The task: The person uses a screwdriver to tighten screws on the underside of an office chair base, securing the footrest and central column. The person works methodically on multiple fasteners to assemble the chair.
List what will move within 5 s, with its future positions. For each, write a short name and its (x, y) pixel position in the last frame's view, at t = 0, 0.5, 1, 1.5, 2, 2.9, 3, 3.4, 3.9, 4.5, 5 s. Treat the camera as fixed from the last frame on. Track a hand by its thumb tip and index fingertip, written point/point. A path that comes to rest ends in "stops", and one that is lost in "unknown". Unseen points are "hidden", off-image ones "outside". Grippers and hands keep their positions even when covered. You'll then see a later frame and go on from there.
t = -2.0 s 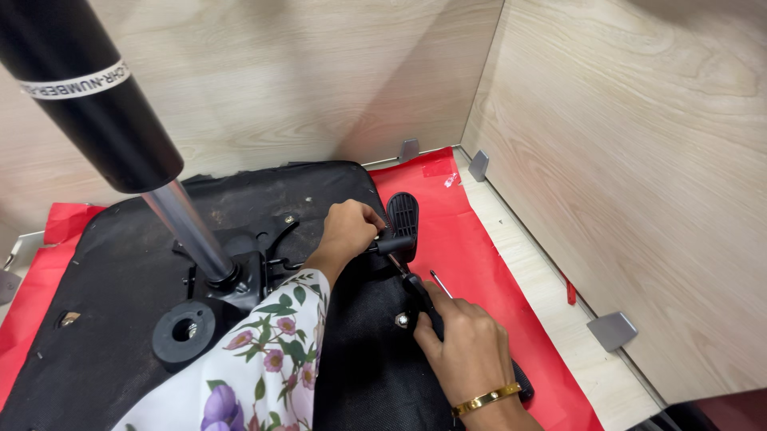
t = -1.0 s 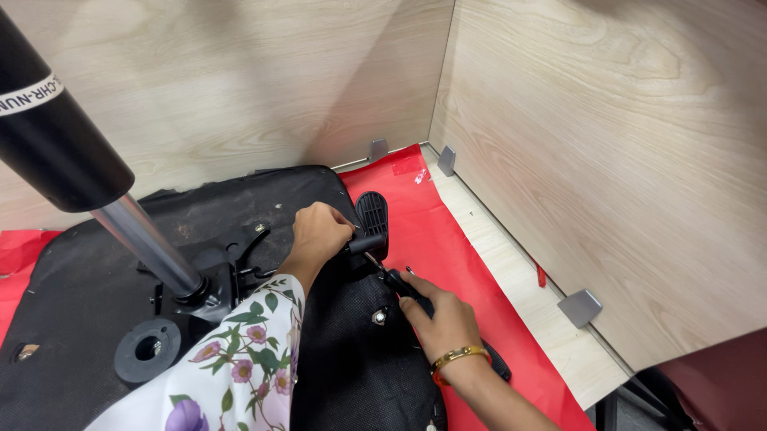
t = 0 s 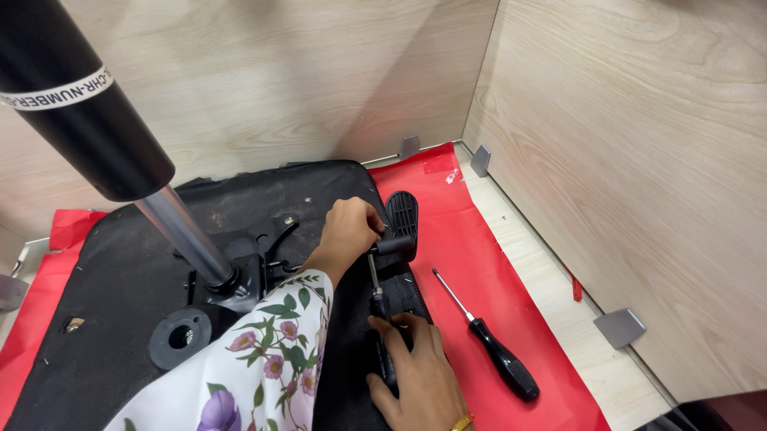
right hand: (374, 379)/(376, 315) (370, 384)/(363, 331) stops

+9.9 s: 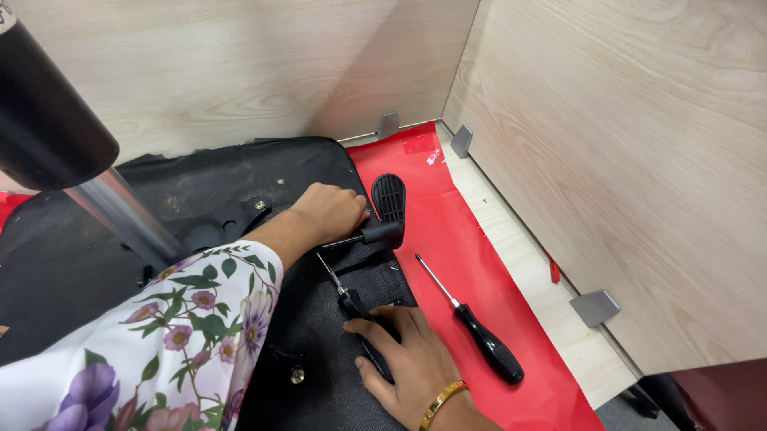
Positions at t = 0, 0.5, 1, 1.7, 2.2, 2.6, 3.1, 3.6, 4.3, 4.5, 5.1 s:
left hand: (369, 218)/(352, 211) (361, 229)/(361, 220) (372, 223)/(355, 210) (365, 226)/(357, 217) (362, 229)/(362, 217) (371, 221)/(356, 210) (363, 229)/(359, 214) (354, 226)/(337, 213) (335, 231)/(320, 214) stops
right hand: (360, 363)/(352, 325) (361, 361)/(352, 324) (362, 360)/(353, 323) (364, 359)/(356, 322) (365, 359)/(357, 322) (365, 358)/(357, 322) (372, 329)/(370, 287) (357, 207)/(361, 193) (360, 220)/(363, 223) (350, 221)/(357, 215) (367, 225)/(359, 222)

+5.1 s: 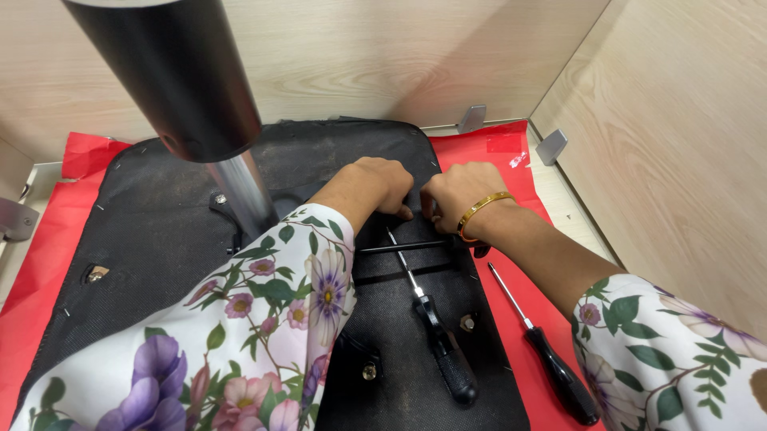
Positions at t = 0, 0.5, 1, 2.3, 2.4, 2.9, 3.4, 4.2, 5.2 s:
left hand: (407, 222)/(392, 200) (406, 223)/(392, 202) (406, 223)/(392, 201) (406, 223)/(406, 206) (406, 221)/(408, 206) (412, 222)/(420, 208) (413, 222)/(411, 205) (415, 212)/(417, 207) (416, 219)/(417, 208)
right hand: (443, 222)/(435, 216) (440, 214)/(443, 223) (434, 217)/(447, 216) (434, 218)/(431, 221) (420, 227)/(437, 207) (437, 216)/(442, 208) (431, 222)/(451, 208) (437, 220)/(452, 209) (439, 218)/(438, 219)

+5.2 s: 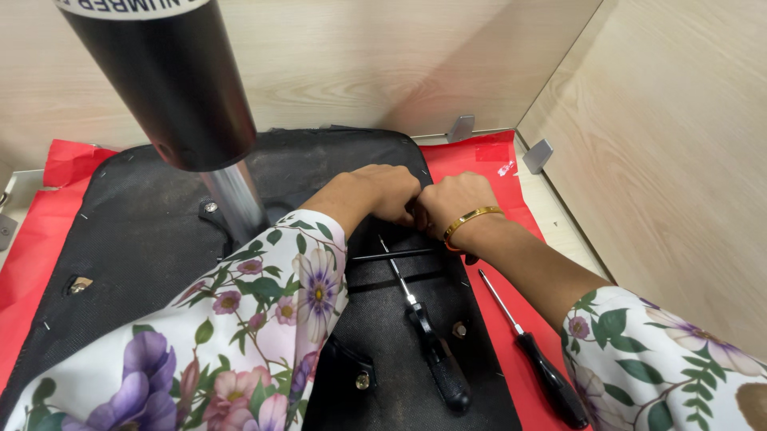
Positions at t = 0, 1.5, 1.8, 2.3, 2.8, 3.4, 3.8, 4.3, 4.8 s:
left hand: (409, 227)/(410, 216) (410, 234)/(419, 202) (427, 237)/(434, 222) (442, 234)/(425, 221) (439, 234)/(425, 220) (444, 228)/(426, 218) (432, 236)/(430, 222) (428, 238)/(434, 226) (433, 240)/(430, 217)
right hand: (432, 226)/(431, 227) (434, 220)/(428, 196) (450, 226)/(460, 192) (449, 225)/(460, 196) (451, 222)/(460, 196) (451, 224)/(461, 195) (453, 223)/(461, 195) (453, 221)/(463, 194) (453, 216)/(460, 192)

